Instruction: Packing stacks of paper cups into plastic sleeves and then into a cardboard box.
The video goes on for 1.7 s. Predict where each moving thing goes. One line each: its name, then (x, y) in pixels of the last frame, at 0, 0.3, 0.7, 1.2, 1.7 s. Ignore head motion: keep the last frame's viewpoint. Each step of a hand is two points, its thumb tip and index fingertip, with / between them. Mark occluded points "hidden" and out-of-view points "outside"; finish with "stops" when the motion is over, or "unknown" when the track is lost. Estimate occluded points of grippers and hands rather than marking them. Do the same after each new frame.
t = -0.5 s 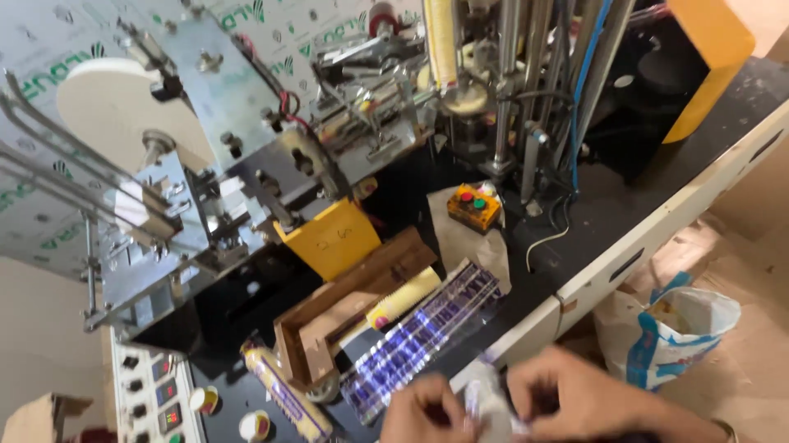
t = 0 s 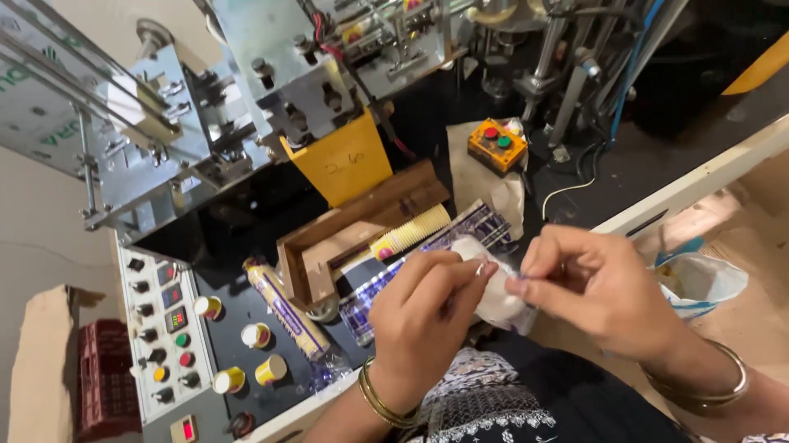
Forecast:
stack of paper cups in a clear, purple-printed plastic sleeve: (497, 293) (497, 311) (504, 301) (491, 295) (453, 321)
left hand: (490, 273)/(474, 271) (488, 261)/(466, 263) (496, 277)/(470, 272) (452, 297)/(470, 260) (427, 292)/(441, 321)
right hand: (517, 276)/(530, 277) (520, 271)/(541, 270) (546, 292)/(574, 292) (540, 266)/(548, 261) (516, 340)/(500, 343)

